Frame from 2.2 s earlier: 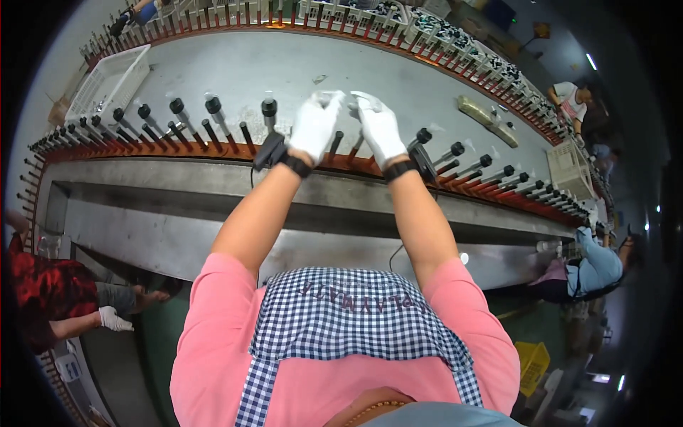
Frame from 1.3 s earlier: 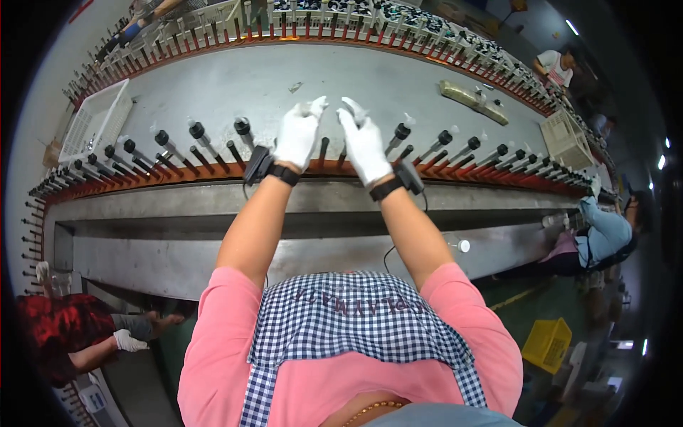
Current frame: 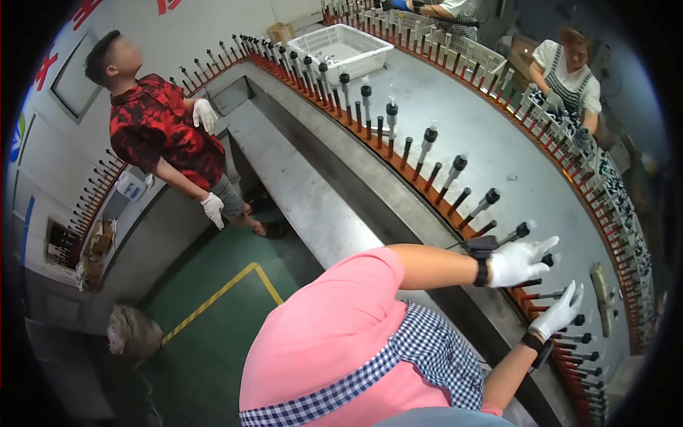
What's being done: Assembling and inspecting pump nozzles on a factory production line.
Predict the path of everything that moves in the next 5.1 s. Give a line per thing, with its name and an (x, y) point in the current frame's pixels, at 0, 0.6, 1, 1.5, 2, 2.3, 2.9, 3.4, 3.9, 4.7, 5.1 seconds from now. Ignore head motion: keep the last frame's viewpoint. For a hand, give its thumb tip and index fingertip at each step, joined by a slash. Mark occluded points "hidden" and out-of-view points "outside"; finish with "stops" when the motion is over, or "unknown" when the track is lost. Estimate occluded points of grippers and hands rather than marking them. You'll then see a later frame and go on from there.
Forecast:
left hand: (542, 269)/(550, 241) (562, 263)/(545, 268) (557, 247)/(549, 249) (545, 291)/(549, 283) (599, 287)/(593, 287) (582, 316)/(585, 306) (609, 340)/(604, 338) (595, 385)/(601, 372) (600, 384)/(604, 375) unknown
right hand: (574, 285)/(578, 284) (565, 277)/(571, 267) (562, 270)/(565, 258) (587, 331)/(599, 324) (596, 304)/(596, 295) (586, 370)/(593, 363) (607, 354)/(610, 346) (612, 387)/(617, 380) (592, 418)/(596, 411) unknown

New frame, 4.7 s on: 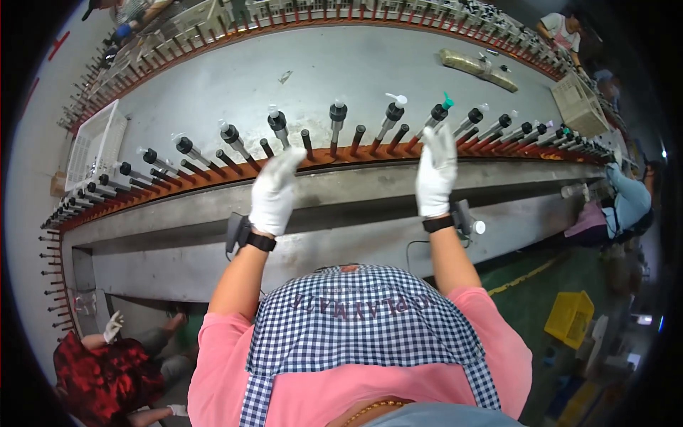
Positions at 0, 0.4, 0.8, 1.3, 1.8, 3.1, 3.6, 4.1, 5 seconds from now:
left hand: (288, 174)/(298, 150) (404, 111)/(412, 98) (390, 119)/(398, 105) (457, 131)/(470, 116) (467, 121)/(481, 108) (514, 159)/(526, 147) (545, 130)/(551, 124) (544, 158)/(551, 148) (573, 157)/(579, 148)
right hand: (424, 145)/(439, 125) (417, 108)/(407, 94) (419, 123)/(416, 108) (482, 111)/(477, 99) (481, 117)/(483, 106) (552, 149)/(557, 142) (549, 127)/(549, 118) (574, 156)/(578, 150) (589, 148)/(591, 142)

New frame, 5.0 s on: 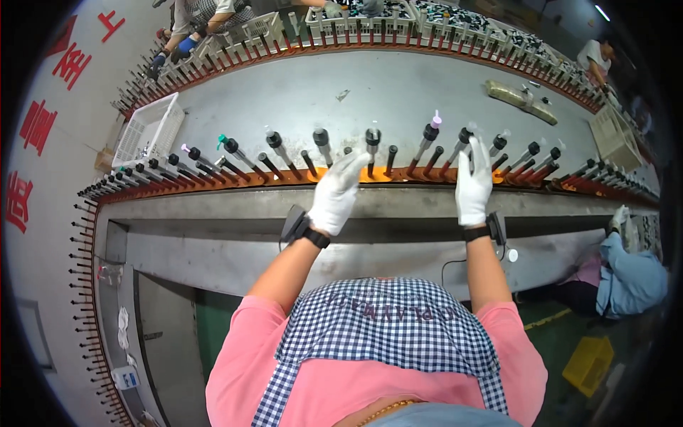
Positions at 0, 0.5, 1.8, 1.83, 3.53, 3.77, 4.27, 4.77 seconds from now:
left hand: (355, 176)/(367, 157) (431, 114)/(430, 124) (477, 144)/(471, 140) (475, 154)/(469, 146) (545, 185)/(542, 175) (586, 176)/(582, 161) (589, 165)/(584, 155) (613, 169)/(605, 168)
right hand: (462, 155)/(468, 142) (441, 120)/(432, 109) (533, 167)/(531, 155) (542, 174)/(542, 162) (594, 188)/(594, 180) (596, 157)/(593, 150) (602, 184)/(600, 177) (608, 160)/(606, 153)

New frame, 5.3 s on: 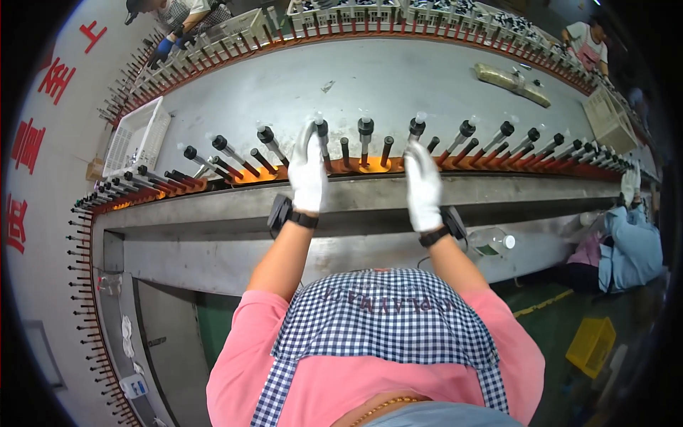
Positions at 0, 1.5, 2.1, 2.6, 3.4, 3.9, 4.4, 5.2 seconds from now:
left hand: (315, 137)/(313, 125) (498, 129)/(485, 119) (474, 144)/(462, 131) (549, 118)/(542, 120) (572, 153)/(567, 140) (576, 128)/(571, 132) (602, 154)/(595, 143) (603, 174)/(599, 164)
right hand: (408, 161)/(414, 145) (508, 111)/(502, 103) (531, 160)/(532, 148) (551, 115)/(546, 110) (584, 137)/(584, 127) (589, 146)/(586, 137) (606, 137)/(603, 130) (621, 157)/(624, 150)

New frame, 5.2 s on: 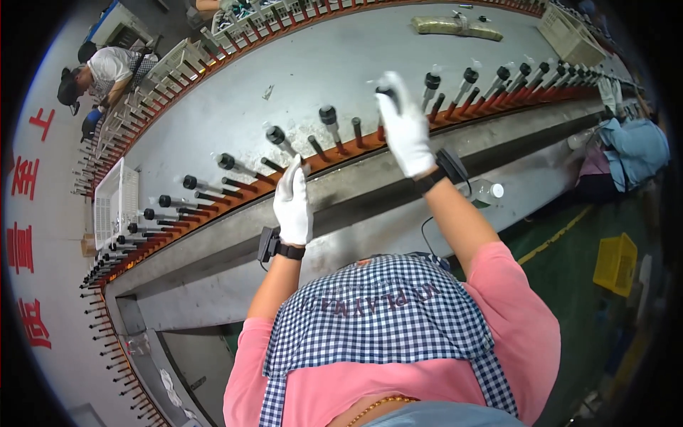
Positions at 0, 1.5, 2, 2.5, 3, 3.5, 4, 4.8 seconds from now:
clear plastic water bottle with white cap: (486, 193) (486, 193) (486, 193) (555, 156) (572, 133) (585, 110) stops
left hand: (299, 175)/(294, 160) (389, 110)/(373, 104) (424, 3)/(423, 19) outside outside outside outside outside
right hand: (378, 99)/(387, 77) (482, 71)/(495, 57) (495, 48)/(495, 34) (585, 132)/(587, 130) (597, 105)/(596, 107) outside (553, 10)/(551, 1) unknown

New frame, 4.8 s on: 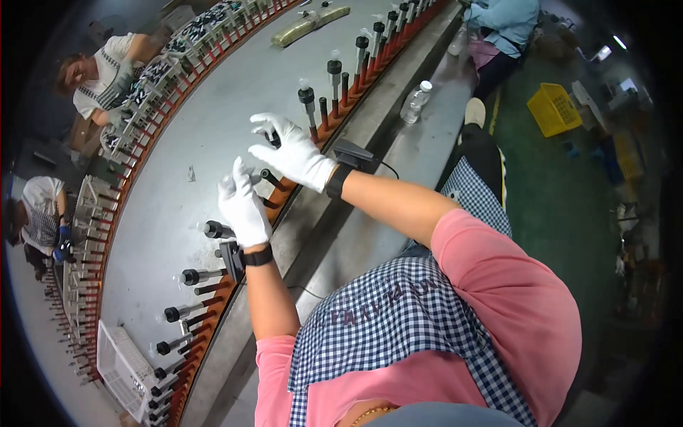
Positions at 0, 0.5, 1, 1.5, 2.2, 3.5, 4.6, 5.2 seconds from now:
clear plastic water bottle with white cap: (416, 101) (416, 101) (416, 101) (416, 101) (416, 101) (417, 36) (424, 11) outside
left hand: (239, 168)/(243, 165) (198, 236)/(182, 230) (212, 140)/(201, 143) (246, 169)/(212, 171) (203, 59)/(195, 67) outside unknown
right hand: (252, 148)/(253, 123) (262, 178)/(249, 164) (222, 119)/(230, 137) (285, 41)/(294, 21) (266, 29)/(248, 33) (417, 30)/(437, 21) (421, 25)/(437, 25) (431, 22)/(426, 26)

